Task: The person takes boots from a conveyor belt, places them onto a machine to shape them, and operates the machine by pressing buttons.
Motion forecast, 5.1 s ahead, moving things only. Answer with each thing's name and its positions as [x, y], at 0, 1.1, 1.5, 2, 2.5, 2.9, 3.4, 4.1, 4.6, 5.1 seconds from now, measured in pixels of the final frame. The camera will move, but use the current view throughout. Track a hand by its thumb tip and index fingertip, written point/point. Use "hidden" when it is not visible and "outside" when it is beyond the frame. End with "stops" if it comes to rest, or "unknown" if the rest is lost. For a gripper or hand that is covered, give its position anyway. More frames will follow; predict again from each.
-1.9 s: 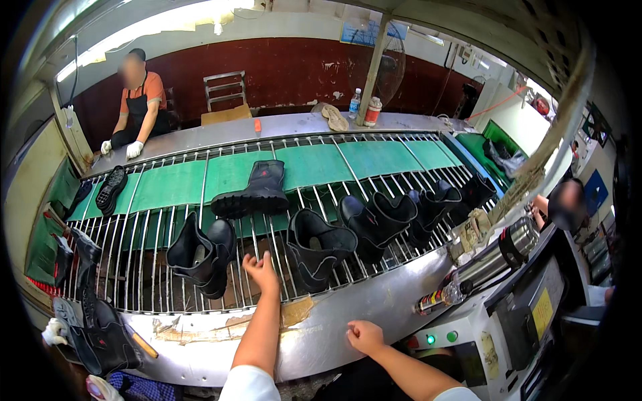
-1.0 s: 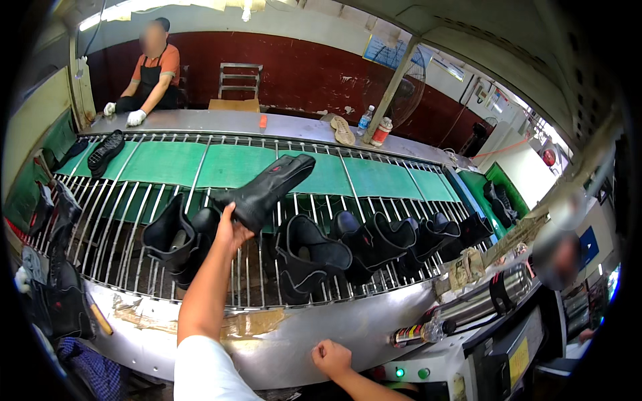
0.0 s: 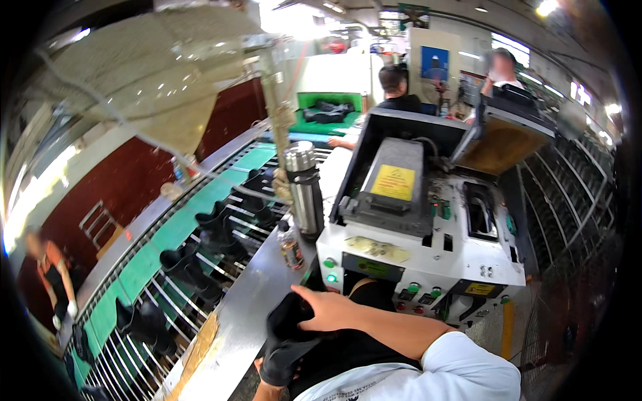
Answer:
black boot: [290, 337] [283, 319] [269, 290] [357, 205] [482, 208] [497, 192] [493, 193] [482, 200] stops
left hand: [276, 353]/[289, 340] [276, 331]/[257, 328] [238, 300]/[225, 296] [291, 187]/[297, 179] [439, 226]/[445, 223] [472, 231]/[480, 221] [484, 239]/[493, 245] [482, 271]/[478, 274] [482, 269]/[478, 273] [456, 304]/[452, 306]
right hand: [301, 326]/[294, 285] [296, 273]/[295, 278] [330, 290]/[327, 304] [391, 234]/[369, 220] [503, 194]/[522, 183] [501, 168]/[518, 151] [495, 175]/[511, 154] [475, 205]/[489, 188] [482, 209]/[487, 198] [503, 236]/[507, 232]

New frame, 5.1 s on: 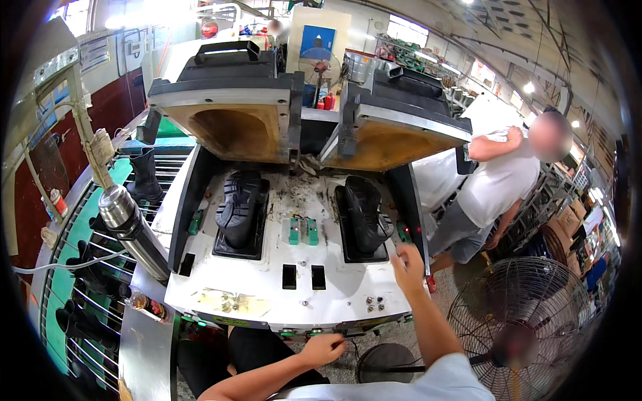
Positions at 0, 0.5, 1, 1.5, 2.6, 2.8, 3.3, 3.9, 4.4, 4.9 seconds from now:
black boot: [240, 208] [240, 208] [240, 208] [259, 212] [144, 382] outside hidden hidden hidden hidden
left hand: [346, 344]/[343, 343] [314, 341]/[318, 340] [169, 358]/[174, 358] [166, 367]/[169, 369] outside/[154, 388] unknown
right hand: [394, 257]/[399, 252] [393, 332]/[386, 337] [224, 242]/[241, 210] [246, 196]/[264, 170] outside/[184, 378] outside [251, 367]/[249, 365] [250, 358]/[249, 357] [257, 361]/[256, 360] [253, 362]/[253, 361]

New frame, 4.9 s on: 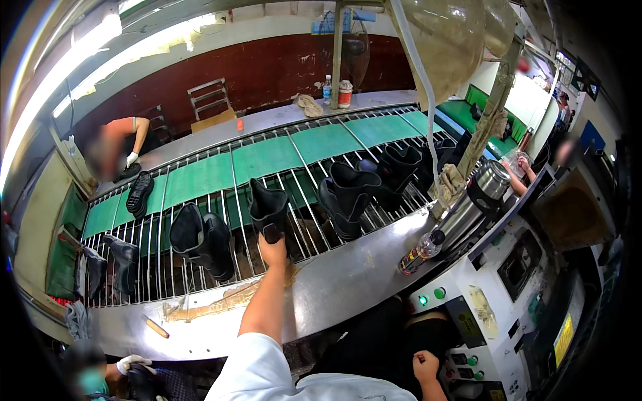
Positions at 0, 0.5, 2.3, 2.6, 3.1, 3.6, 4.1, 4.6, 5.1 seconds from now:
black boot: hidden hidden [548, 339] [547, 337] [572, 328] [528, 372] [282, 370] [148, 278] [172, 251]
black boot: [271, 213] [275, 212] [294, 208] stops
left hand: [281, 235]/[267, 229] [285, 236]/[267, 229] [312, 287]/[302, 279] [322, 292]/[310, 284] [306, 290]/[304, 291] [390, 356]/[394, 348] [273, 362]/[297, 334] [162, 284]/[163, 276] [186, 255]/[179, 255]
right hand: [415, 356]/[416, 355] [416, 357]/[417, 356] [554, 330]/[568, 330] [551, 331]/[566, 332] unknown

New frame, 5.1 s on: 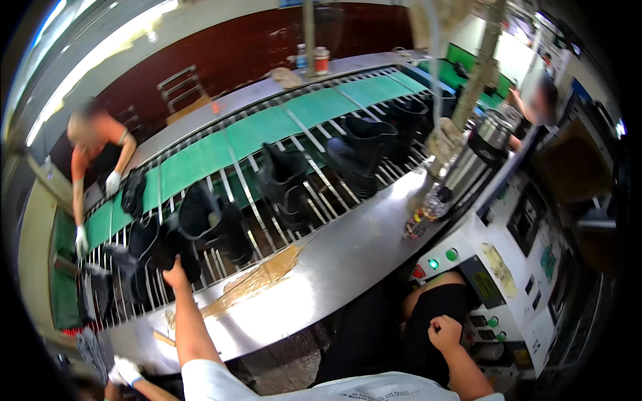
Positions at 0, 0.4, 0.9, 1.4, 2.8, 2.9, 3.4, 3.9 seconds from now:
black boot: [157, 255] [189, 252] stops
plastic drink bottle: [426, 214] [426, 214] [426, 214] [426, 214] [421, 209] [426, 227] [437, 296] [431, 310]
black bottle cap: [444, 194] [444, 194] [444, 194] [444, 194] [442, 195] [453, 214] [528, 277] [533, 286]
left hand: [177, 255]/[171, 256] [195, 275]/[186, 273] [231, 283]/[220, 286] [224, 297]/[213, 293] [414, 219]/[401, 208] [415, 237]/[404, 223] [415, 313]/[407, 294] [403, 326]/[403, 309]
right hand: [433, 326]/[433, 325] [477, 285]/[486, 267] [536, 214]/[540, 212] [531, 213]/[537, 204] [451, 236]/[456, 228] [454, 237]/[460, 228] [437, 281]/[443, 275] [436, 297]/[432, 283]

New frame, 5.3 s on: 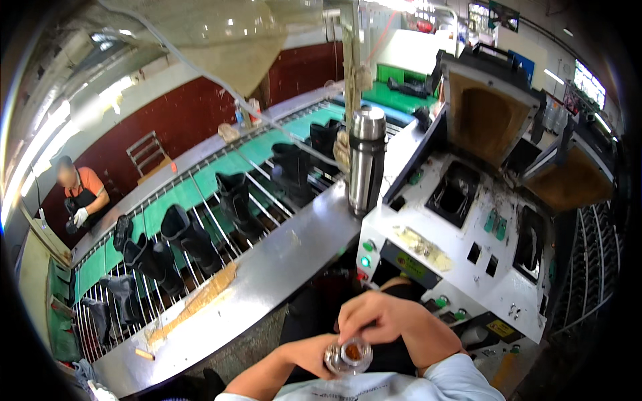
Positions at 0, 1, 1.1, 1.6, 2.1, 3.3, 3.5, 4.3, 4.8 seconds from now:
plastic drink bottle: [348, 357] [342, 358] [337, 360] [257, 332] [246, 339] [320, 287] [308, 235] [314, 215] [314, 215]
left hand: [337, 381]/[359, 356] [343, 366]/[341, 335] [338, 366]/[337, 334] [283, 331]/[266, 294] [266, 305]/[246, 294] [336, 304]/[330, 254] [327, 254]/[320, 239] [262, 278]/[259, 280] [221, 307]/[222, 313]
right hand: [358, 337]/[343, 340] [395, 285]/[393, 284] [408, 288]/[407, 288] [405, 301]/[405, 300] [403, 299]/[403, 300] [405, 302]/[405, 301] [403, 302]/[403, 301] [412, 289]/[410, 286] [455, 253]/[460, 254]

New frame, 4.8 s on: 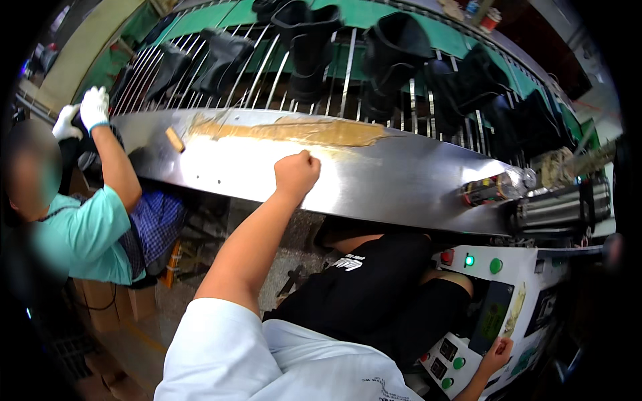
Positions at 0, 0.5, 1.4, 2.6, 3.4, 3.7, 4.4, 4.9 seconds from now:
black bottle cap: hidden hidden hidden hidden [300, 272] [301, 269] [296, 241] [364, 208]
left hand: [312, 158]/[307, 164] [312, 151]/[309, 159] [309, 167]/[311, 165] [281, 302]/[284, 306] [300, 269]/[297, 277] [302, 267]/[299, 272] [290, 237]/[291, 236] [356, 203]/[356, 208]
right hand: [501, 337]/[501, 342] [510, 335]/[511, 344] [495, 348]/[486, 356] [417, 222]/[425, 216] [400, 173]/[407, 172] [400, 167]/[405, 166] [369, 185]/[374, 184] [360, 221]/[372, 200]

